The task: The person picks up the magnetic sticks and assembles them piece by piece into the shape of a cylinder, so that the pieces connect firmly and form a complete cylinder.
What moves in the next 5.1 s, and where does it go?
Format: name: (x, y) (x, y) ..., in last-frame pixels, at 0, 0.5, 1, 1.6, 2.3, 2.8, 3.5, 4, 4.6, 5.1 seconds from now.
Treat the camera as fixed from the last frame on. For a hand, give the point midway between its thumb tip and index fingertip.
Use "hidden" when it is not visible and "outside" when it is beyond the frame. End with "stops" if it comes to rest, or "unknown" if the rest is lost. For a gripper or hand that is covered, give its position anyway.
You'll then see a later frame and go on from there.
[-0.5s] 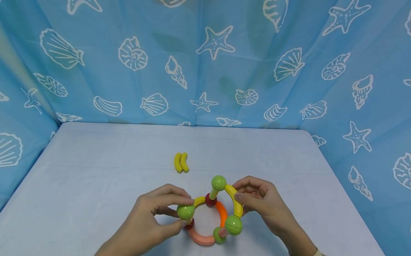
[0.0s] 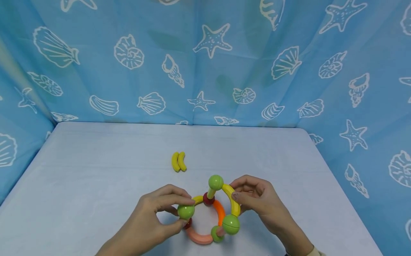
left hand: (196, 209) (196, 209) (192, 197) (180, 173) (175, 162) (178, 158) (179, 156) (181, 155) (181, 157) (179, 159)

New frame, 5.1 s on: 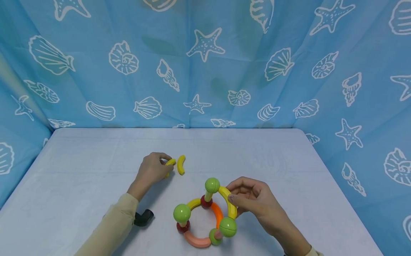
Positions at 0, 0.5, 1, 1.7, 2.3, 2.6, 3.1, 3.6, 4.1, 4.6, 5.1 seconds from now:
yellow curved magnetic stick: (168, 166) (165, 172) (170, 179) (180, 183) (187, 183) (188, 185) (190, 186) stops
left hand: (176, 162) (175, 167) (179, 175) (188, 179) (196, 180) (197, 182) (198, 183) (199, 185) (199, 185) (199, 184) (200, 182)

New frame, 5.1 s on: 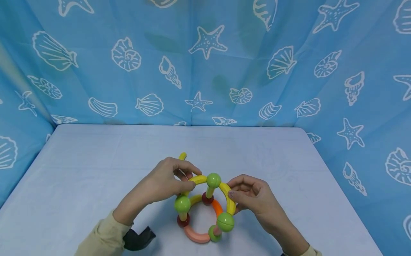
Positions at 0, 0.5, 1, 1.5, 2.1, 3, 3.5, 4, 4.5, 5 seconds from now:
green magnetic ball: (182, 204) (182, 193) (185, 191) (183, 197) stops
yellow curved magnetic stick: (193, 182) (198, 177) (202, 177) (199, 179) stops
yellow curved magnetic stick: (182, 156) (182, 156) (182, 156) (182, 156) (182, 156) (182, 156) (183, 162) (183, 162) (179, 164) (159, 176)
left hand: (201, 179) (206, 175) (210, 174) (206, 177) (180, 166) (177, 165) (185, 159) (187, 157) (186, 159) (172, 164)

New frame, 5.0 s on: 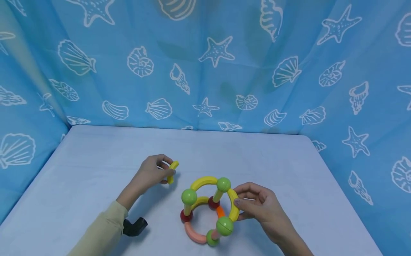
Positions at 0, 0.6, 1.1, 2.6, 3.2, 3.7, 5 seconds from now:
yellow curved magnetic stick: (171, 171) (168, 183) (167, 197) (186, 225) (197, 224) (201, 223) (195, 226)
left hand: (179, 166) (175, 175) (173, 185) (191, 210) (200, 213) (205, 210) (203, 211)

